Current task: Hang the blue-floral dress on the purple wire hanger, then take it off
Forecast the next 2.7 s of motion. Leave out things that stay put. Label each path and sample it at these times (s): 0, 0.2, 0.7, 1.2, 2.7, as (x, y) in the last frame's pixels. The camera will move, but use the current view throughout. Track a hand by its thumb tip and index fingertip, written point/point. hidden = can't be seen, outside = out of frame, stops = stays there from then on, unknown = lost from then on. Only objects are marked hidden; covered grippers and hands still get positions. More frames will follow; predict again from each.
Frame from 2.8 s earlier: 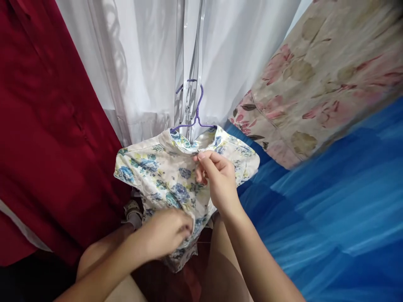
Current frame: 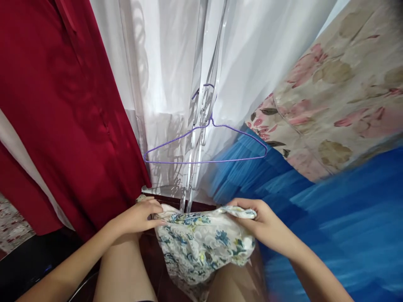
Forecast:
blue-floral white dress: (203, 246) (192, 237) (191, 219) (190, 196) (209, 201)
right hand: (230, 216)/(227, 221) (224, 199)/(216, 195) (229, 183)/(224, 181) (221, 166)/(219, 169) (270, 176)/(265, 179)

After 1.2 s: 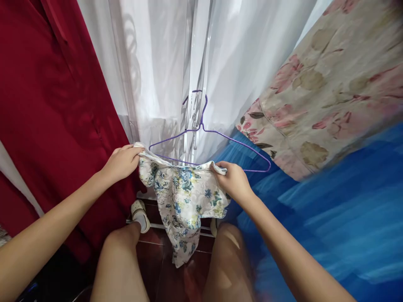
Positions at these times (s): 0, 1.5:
blue-floral white dress: (184, 200) (201, 204)
right hand: (213, 169)/(212, 172) (257, 177)/(253, 180)

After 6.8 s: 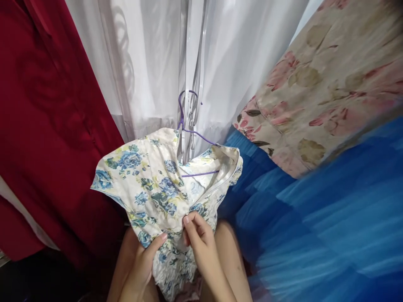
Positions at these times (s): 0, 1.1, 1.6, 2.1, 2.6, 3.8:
blue-floral white dress: (170, 201) (182, 198) (178, 195) (174, 194) (191, 188) (183, 213)
left hand: (169, 231)/(162, 215) (180, 232)/(181, 236) (189, 232)/(190, 239) (179, 148)/(179, 149) (126, 164)/(128, 168) (156, 191)/(160, 194)
right hand: (186, 218)/(186, 232) (186, 209)/(189, 224) (185, 148)/(187, 159) (180, 156)/(186, 168) (181, 195)/(188, 204) (202, 147)/(202, 150)

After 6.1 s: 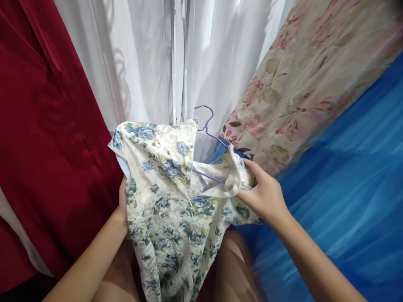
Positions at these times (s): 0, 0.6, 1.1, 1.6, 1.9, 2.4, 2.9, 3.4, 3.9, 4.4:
blue-floral white dress: (179, 206) (184, 210) (172, 210) (195, 200) (186, 198) (185, 203) (178, 194) (209, 200) (223, 231) (211, 240)
purple wire hanger: (205, 151) (188, 159) stops
left hand: (135, 166)/(157, 166) (154, 207)/(148, 199) (155, 216)/(152, 210) (185, 238)/(186, 235) (191, 238)/(192, 245) (178, 175)/(182, 165) (113, 151)/(119, 159) (192, 196)/(197, 202) (234, 203)/(239, 212) (164, 237)/(157, 241)
right hand: (232, 185)/(237, 161) (222, 220)/(232, 200) (184, 215)/(183, 228) (185, 235)/(188, 247) (194, 174)/(190, 181) (196, 169)/(195, 180) (184, 202)/(191, 211) (195, 233)/(196, 209) (224, 225)/(230, 235) (231, 200)/(229, 197)

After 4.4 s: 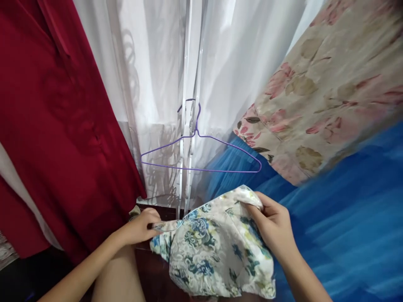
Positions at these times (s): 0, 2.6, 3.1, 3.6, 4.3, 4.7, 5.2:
blue-floral white dress: (214, 245) hidden hidden (163, 208) (172, 190) (174, 200) (168, 204)
purple wire hanger: (199, 151) hidden hidden (184, 153) stops

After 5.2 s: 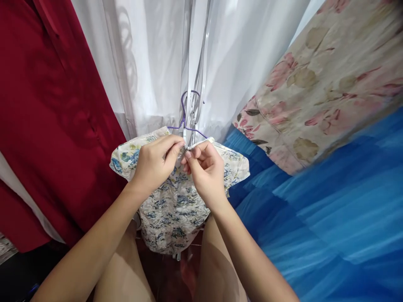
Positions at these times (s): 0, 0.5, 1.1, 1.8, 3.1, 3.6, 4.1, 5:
blue-floral white dress: (176, 193) (186, 182) (192, 245) (203, 207) (182, 185) (103, 245) (177, 198) (175, 197)
purple wire hanger: (186, 130) (186, 130) (186, 130) (186, 130) (151, 114) (155, 178) (202, 132) (197, 148)
right hand: (187, 155)/(195, 160) (186, 188)/(183, 181) (195, 223)/(192, 221) (218, 148)/(209, 148) (234, 145)/(225, 121) (187, 207)/(190, 167) (236, 165)/(239, 135) (182, 217)/(183, 225)

